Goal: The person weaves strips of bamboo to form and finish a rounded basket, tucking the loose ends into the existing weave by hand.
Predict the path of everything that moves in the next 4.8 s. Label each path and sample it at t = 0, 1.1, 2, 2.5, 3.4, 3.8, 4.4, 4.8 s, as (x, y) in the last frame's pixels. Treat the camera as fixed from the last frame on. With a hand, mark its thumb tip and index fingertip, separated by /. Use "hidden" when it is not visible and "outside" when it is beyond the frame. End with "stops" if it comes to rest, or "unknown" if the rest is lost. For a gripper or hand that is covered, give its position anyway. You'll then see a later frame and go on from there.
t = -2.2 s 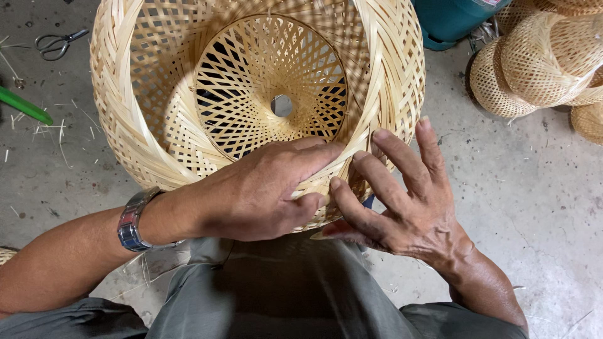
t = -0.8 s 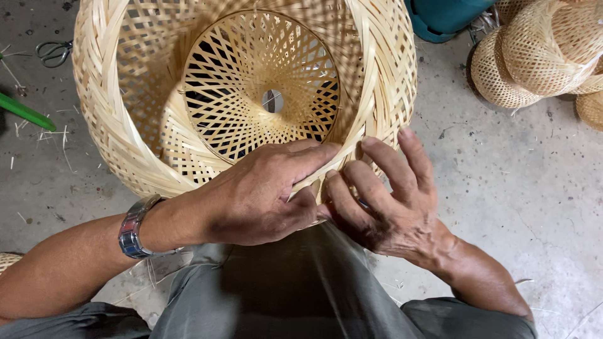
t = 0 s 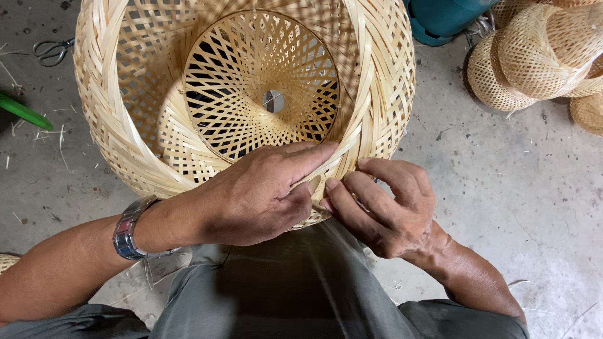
round woven bamboo basket: (245, 83) (244, 81) (245, 79) (245, 80) (268, 76) (303, 76) (267, 6) (265, 6)
left hand: (304, 196)/(346, 148) (305, 199)/(339, 160) (312, 207)/(349, 139) (310, 206)/(354, 133) (336, 202)/(352, 160) (334, 197)/(348, 174) (333, 148)/(334, 144) (331, 141)/(321, 135)
right hand: (333, 200)/(330, 184) (333, 197)/(332, 176) (356, 193)/(342, 174) (364, 198)/(348, 172) (369, 184)/(390, 157) (409, 196)/(384, 135) (364, 162)/(360, 101) (352, 142)/(362, 93)

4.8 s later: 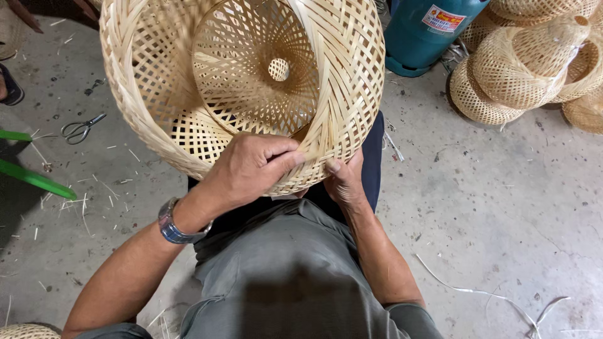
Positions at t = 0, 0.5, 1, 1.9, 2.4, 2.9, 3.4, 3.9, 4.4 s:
round woven bamboo basket: (243, 64) (251, 54) (266, 18) (238, 5) (268, 21) (282, 56) (290, 54) (292, 57) (292, 79)
left hand: (307, 157)/(300, 155) (336, 132)/(328, 135) (196, 131)/(76, 115) (221, 121)/(161, 89) (215, 134)/(164, 76) (207, 121)/(166, 75) (192, 120)/(175, 58) (178, 97)/(182, 53) (158, 100)/(201, 67)
right hand: (331, 160)/(338, 121) (325, 169)/(333, 123) (351, 127)/(346, 92) (319, 117)/(369, 73) (354, 98)/(399, 47) (390, 95)/(432, 19) (392, 87)/(407, 47) (396, 101)/(398, 63) (392, 120)/(367, 103)

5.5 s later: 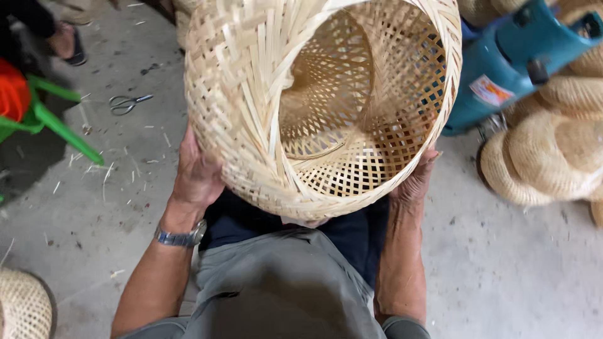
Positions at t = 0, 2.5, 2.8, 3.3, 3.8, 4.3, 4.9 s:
round woven bamboo basket: (322, 90) outside outside outside outside hidden hidden
round woven bamboo basket: hidden (299, 67) (299, 67) (299, 67) (299, 67) (299, 67) (280, 62)
left hand: (212, 161)/(218, 98) outside outside outside outside (204, 99)/(176, 64) (290, 29)/(275, 7)

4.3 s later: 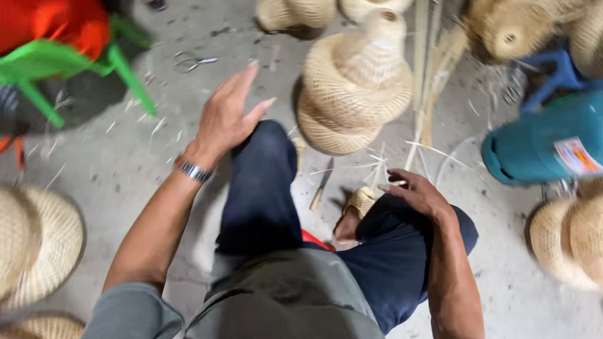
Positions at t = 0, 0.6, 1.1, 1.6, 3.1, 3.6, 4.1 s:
round woven bamboo basket: (358, 77) (347, 73) (363, 47) (400, 32) (386, 33) (418, 37) (422, 40)
left hand: (265, 109)/(251, 68) (370, 43)/(362, 16) (356, 1)/outside outside/(307, 1) (309, 19)/(325, 15) (286, 10)/outside (330, 53)/outside
right hand: (387, 187)/(389, 172) (380, 196)/(391, 178) (383, 187)/(397, 167) (413, 114)/(459, 80) (456, 127)/(433, 115) (460, 134)/(488, 116) (449, 132)/(499, 119)

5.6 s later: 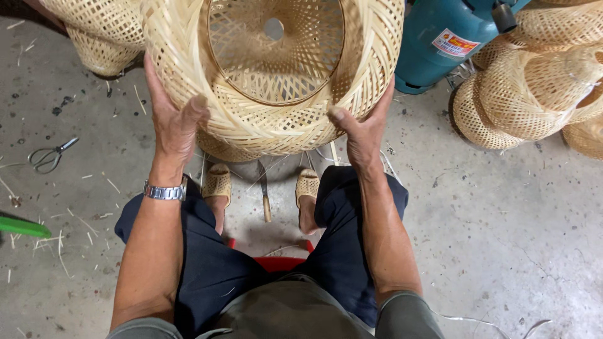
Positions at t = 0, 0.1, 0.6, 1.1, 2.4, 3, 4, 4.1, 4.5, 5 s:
round woven bamboo basket: (273, 45) (270, 41) (265, 54) (262, 45) (241, 95) (242, 93) (232, 103) stops
left hand: (205, 106)/(150, 52) (203, 105)/(148, 53) (176, 92)/(153, 51) (174, 97)/(127, 45) (162, 134)/(93, 78) (158, 140)/(74, 80) (299, 182)/(303, 144) (302, 187)/(313, 153) (293, 178)/(307, 146) (295, 181)/(308, 135)
right hand: (333, 111)/(389, 69) (331, 114)/(388, 70) (363, 117)/(377, 65) (362, 124)/(373, 72) (312, 174)/(338, 125) (322, 163)/(340, 120) (323, 175)/(336, 118) (326, 176)/(339, 118) (306, 201)/(328, 163) (303, 198)/(316, 171)

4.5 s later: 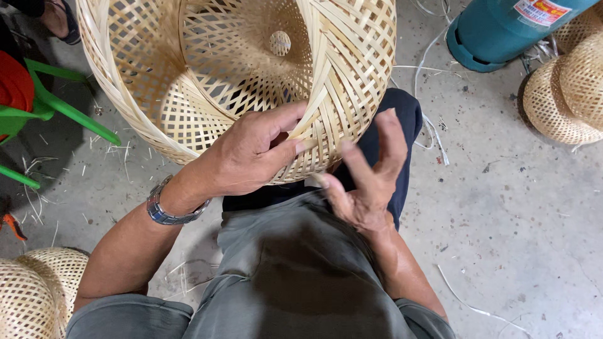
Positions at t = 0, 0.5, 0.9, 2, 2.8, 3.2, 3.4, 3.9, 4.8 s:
round woven bamboo basket: (237, 49) (240, 50) (239, 48) (239, 47) (249, 52) (249, 55) (256, 57) (259, 62) (266, 62)
left hand: (303, 144)/(326, 111) (304, 148)/(327, 97) (307, 151)/(324, 91) (309, 129)/(325, 112) (305, 130)/(316, 120) (304, 133)/(319, 124) (304, 138)/(320, 123) (298, 142)/(313, 132) (326, 132)/(337, 125)
right hand: (317, 173)/(347, 134) (314, 170)/(332, 141) (323, 168)/(337, 142) (325, 164)/(333, 139) (316, 171)/(319, 146) (315, 174)/(319, 148) (314, 174)/(318, 148) (318, 173)/(319, 149) (321, 181)/(341, 148)

